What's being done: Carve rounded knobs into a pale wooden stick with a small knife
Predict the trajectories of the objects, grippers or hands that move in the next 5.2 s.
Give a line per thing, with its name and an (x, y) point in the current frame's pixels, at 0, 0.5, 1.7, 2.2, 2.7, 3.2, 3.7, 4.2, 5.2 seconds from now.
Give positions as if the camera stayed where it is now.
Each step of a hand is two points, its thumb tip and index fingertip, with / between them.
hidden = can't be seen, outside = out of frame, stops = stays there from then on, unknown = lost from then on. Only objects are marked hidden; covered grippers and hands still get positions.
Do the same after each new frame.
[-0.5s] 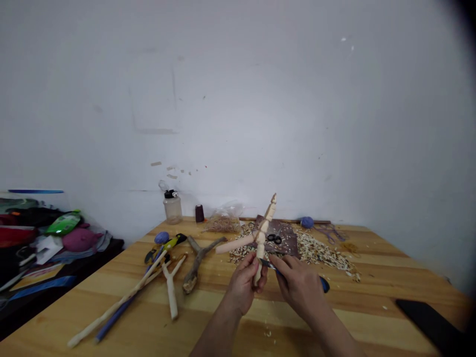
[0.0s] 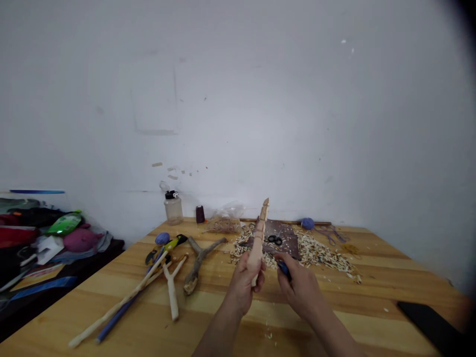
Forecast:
pale forked stick with carved knobs: (258, 241) (258, 244) (265, 248) (265, 247) (266, 246) (266, 245) (272, 247) (265, 247) (269, 248)
small knife with blue and black handle: (286, 271) (282, 276) (295, 280) (295, 280) (295, 281) (295, 282) (281, 277) (286, 268) (275, 270)
left hand: (261, 260)/(258, 259) (260, 263)/(257, 267) (272, 270)/(267, 267) unknown
right hand: (282, 271)/(274, 258) (278, 271)/(268, 261) (282, 274)/(271, 264) (282, 275)/(272, 265) (282, 274)/(272, 265) (282, 273)/(275, 267) (275, 273)/(268, 266) (280, 269)/(278, 271) (274, 270)/(268, 259)

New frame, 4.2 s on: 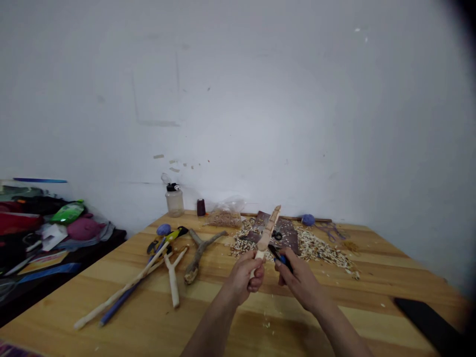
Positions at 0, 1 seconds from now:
small knife with blue and black handle: (286, 263) (274, 264)
right hand: (279, 263)/(277, 265) (273, 264)/(268, 254)

